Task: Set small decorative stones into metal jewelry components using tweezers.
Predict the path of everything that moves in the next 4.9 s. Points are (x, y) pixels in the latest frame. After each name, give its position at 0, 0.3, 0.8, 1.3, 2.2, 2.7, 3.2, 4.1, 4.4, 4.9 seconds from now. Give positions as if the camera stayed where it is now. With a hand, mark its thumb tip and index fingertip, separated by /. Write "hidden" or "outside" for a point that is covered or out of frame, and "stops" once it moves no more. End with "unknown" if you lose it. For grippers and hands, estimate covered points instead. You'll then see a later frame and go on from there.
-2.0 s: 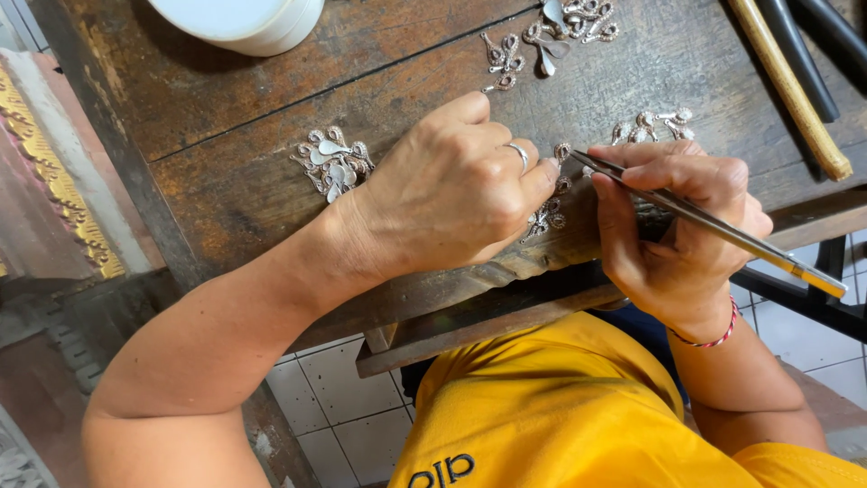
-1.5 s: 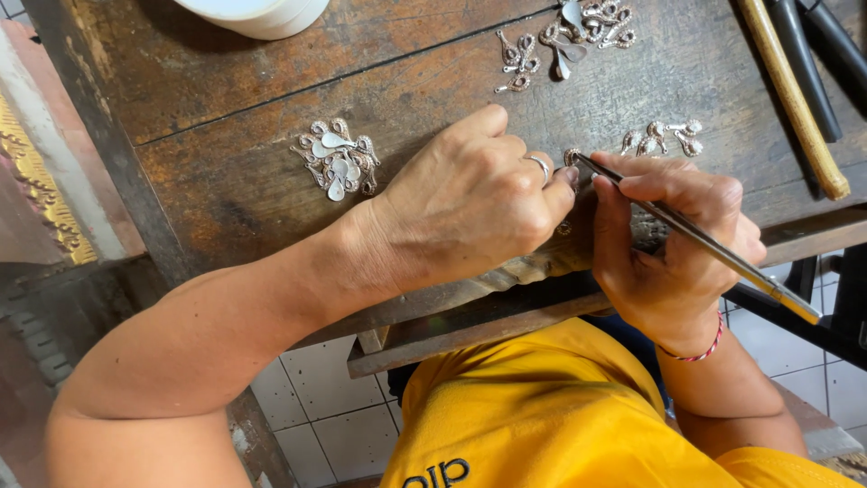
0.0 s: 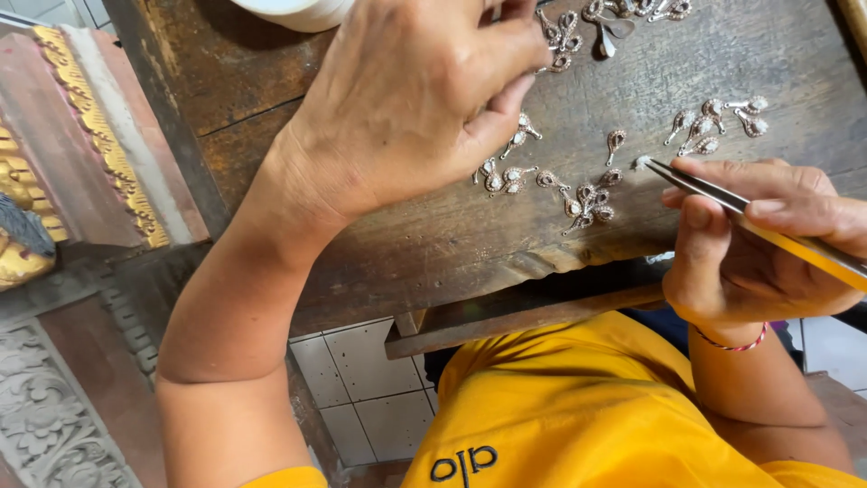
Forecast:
long metal tweezers: (765, 224) (764, 228) (779, 266) (784, 257) (799, 213) (797, 213) (783, 191) (765, 198) (767, 199) (775, 206)
small pale stone: (642, 163) (642, 165) (642, 165) (642, 165) (642, 165) (630, 148) (603, 133) stops
silver teardrop jewelry setting: (615, 142) (615, 142) (615, 142) (615, 142) (615, 142) (599, 130) stops
left hand: (510, 65)/(512, 52) (532, 146)/(512, 133) (563, 125)/(621, 116) (579, 72)/(608, 52) (596, 114)/(602, 104) (598, 121)/(560, 122) (577, 140)/(561, 162) (570, 145)/(555, 170) (568, 143)/(552, 168) (571, 144)/(553, 163)
right hand: (708, 193)/(772, 215) (695, 186)/(762, 217) (682, 201)/(733, 221) (691, 197)/(754, 216) (706, 176)/(771, 189) (679, 172)/(731, 175) (661, 147)/(719, 159) (654, 156)/(710, 167) (646, 151)/(692, 163) (656, 150)/(703, 163)

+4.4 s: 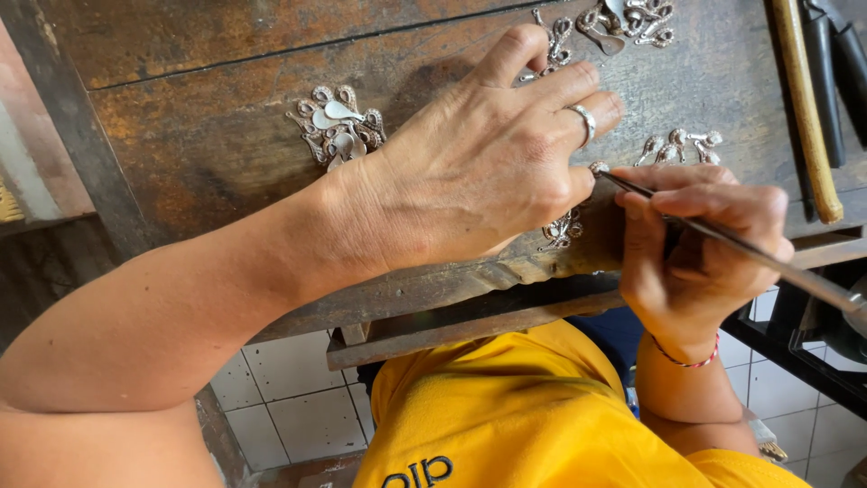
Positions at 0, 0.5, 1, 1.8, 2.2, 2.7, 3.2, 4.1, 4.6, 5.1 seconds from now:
long metal tweezers: (738, 244) (743, 251) (746, 240) (751, 242) (748, 249) (819, 288) (675, 295) (710, 295) (761, 299) (765, 282)
small pale stone: (597, 169) (602, 167) (605, 166) (611, 166) (609, 169) (614, 172) (638, 170) (686, 164) (665, 131) (665, 131)
silver teardrop jewelry setting: (596, 171) (601, 169) (603, 167) (609, 167) (608, 170) (613, 172) (610, 187) (682, 165) (661, 131) (661, 131)
left hand: (563, 168)/(542, 190) (567, 169)/(545, 186) (563, 169)/(545, 184) (591, 163)/(552, 176) (567, 164)/(550, 179) (596, 159)/(570, 180) (515, 16)/(557, 9) (584, 94)/(563, 140) (584, 107)/(598, 125) (547, 177)/(552, 177)
right hand: (633, 185)/(676, 202) (640, 185)/(685, 204) (640, 185)/(687, 204) (652, 184)/(702, 207) (645, 186)/(692, 208) (747, 214)/(785, 241) (625, 217)/(628, 252) (662, 215)/(685, 244) (705, 234)/(745, 265) (713, 239)/(751, 256)

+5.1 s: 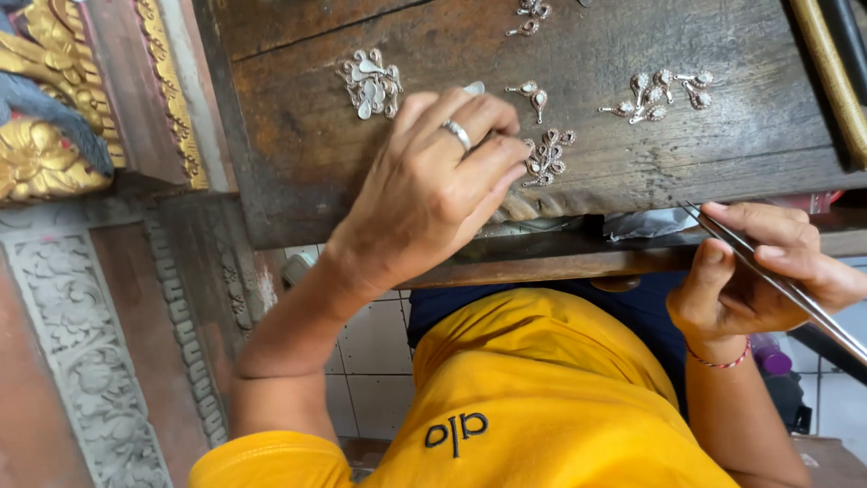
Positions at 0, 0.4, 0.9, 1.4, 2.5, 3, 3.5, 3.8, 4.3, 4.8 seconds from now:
long metal tweezers: (783, 287) (777, 280) (770, 284) (757, 287) (720, 292) (719, 293) (727, 305) (726, 305) (726, 303) (719, 306)
silver teardrop jewelry setting: hidden (524, 159) (497, 154) (465, 149) (456, 130) (459, 124) (516, 140) (522, 150) (526, 155) (606, 186)
left hand: (522, 155)/(517, 152) (520, 161)/(521, 158) (522, 165)/(514, 171) (458, 149)/(459, 128) (448, 137)/(457, 119) (456, 137)/(460, 111) (514, 154)/(511, 133) (528, 161)/(521, 141) (534, 173)/(522, 154) (599, 195)/(605, 176)
right hand: (724, 235)/(766, 256) (708, 223)/(754, 242) (707, 225)/(753, 250) (696, 223)/(742, 246) (682, 251)/(723, 268) (682, 250)/(719, 264) (687, 251)/(720, 267) (685, 249)/(716, 265) (685, 246)/(717, 262) (681, 249)/(708, 262)

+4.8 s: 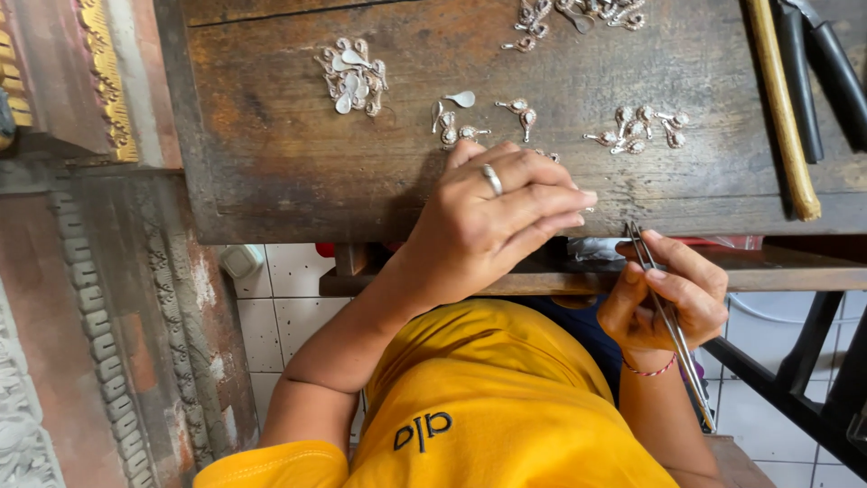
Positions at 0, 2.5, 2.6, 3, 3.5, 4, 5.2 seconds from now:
long metal tweezers: (671, 325) hidden hidden hidden hidden (792, 282) (737, 229)
silver teardrop jewelry setting: (587, 206) (596, 157) stops

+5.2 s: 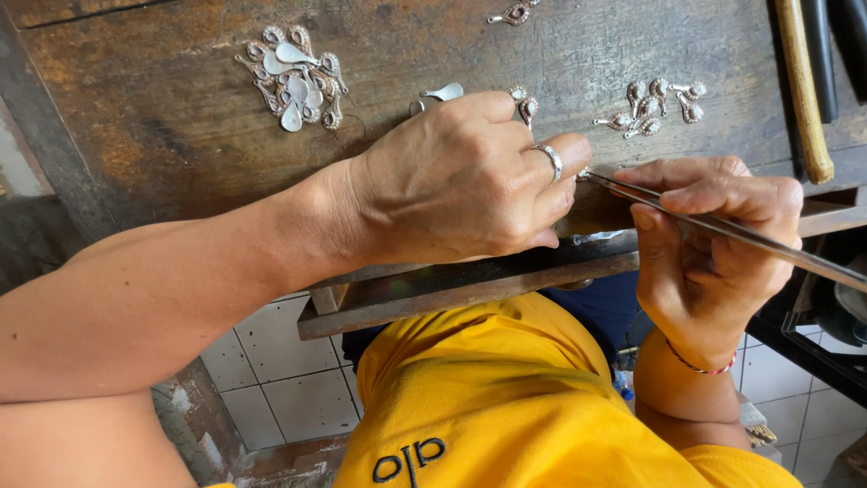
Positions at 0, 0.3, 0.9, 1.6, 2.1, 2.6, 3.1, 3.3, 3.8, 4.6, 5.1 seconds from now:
long metal tweezers: (732, 233) (727, 249) (740, 195) (767, 210) (720, 232) (733, 223) (798, 256) (806, 272) (732, 249) (743, 253) (726, 252)
silver teardrop jewelry setting: (583, 174) hidden hidden (601, 166) (603, 180) (603, 180) (603, 180) (603, 180) (590, 178) (542, 206) (512, 208)
small pale stone: (584, 174) hidden hidden (608, 166) (567, 129) (574, 120) stops
left hand: (563, 224)/(526, 194) (568, 205)/(528, 203) (566, 187)/(531, 212) (577, 205)/(534, 211) outside (508, 19)/(471, 21) (547, 77)/(514, 61) (616, 186)/(607, 148) (605, 193)/(608, 193) (563, 220)/(552, 209) (527, 229)/(509, 225)
right hand: (643, 199)/(686, 206) (626, 186)/(650, 202) (652, 169)/(675, 197) (694, 176)/(709, 202) (625, 162)/(655, 184) (629, 161)/(660, 178) (735, 186)/(785, 201) (752, 202)/(793, 216) (671, 202)/(716, 209) (679, 201)/(716, 209) (659, 195)/(693, 207)

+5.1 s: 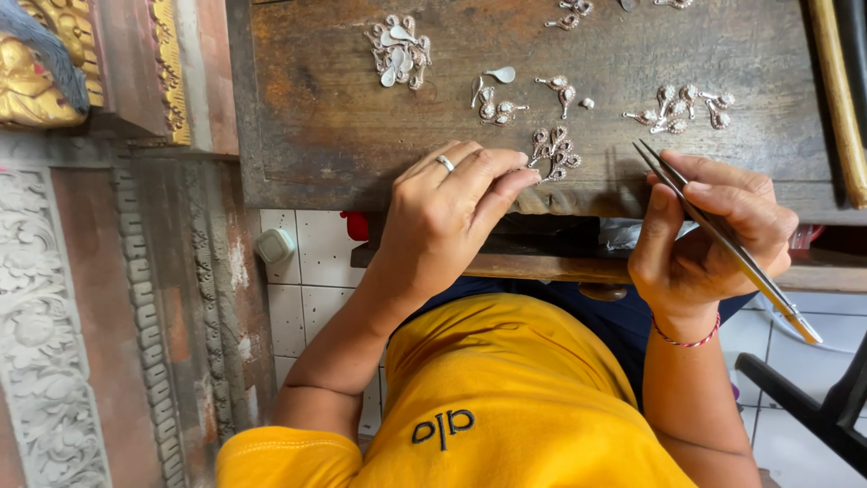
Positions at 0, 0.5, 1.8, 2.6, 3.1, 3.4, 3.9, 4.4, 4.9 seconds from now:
long metal tweezers: (727, 241) (716, 251) (681, 266) (714, 186) (719, 204) (708, 219) (679, 215) stops
small pale stone: (587, 103) (587, 103) (587, 103) (644, 92) (602, 137) stops
silver teardrop jewelry setting: hidden hidden hidden hidden hidden hidden (571, 4) (577, 22) hidden
left hand: (533, 173)/(518, 165) (577, 177)/(571, 132) (558, 111)/(560, 86) (571, 116)/(580, 109) (562, 78)/(549, 48) (564, 68)/(551, 61) outside (566, 26)/(577, 18) (576, 22)/(564, 8)
right hand: (669, 181)/(699, 194) (658, 191)/(686, 208) (630, 200)/(652, 212) (677, 116)/(662, 128) (637, 158)/(653, 166) (642, 158)/(669, 167) (635, 151)/(653, 164) stops

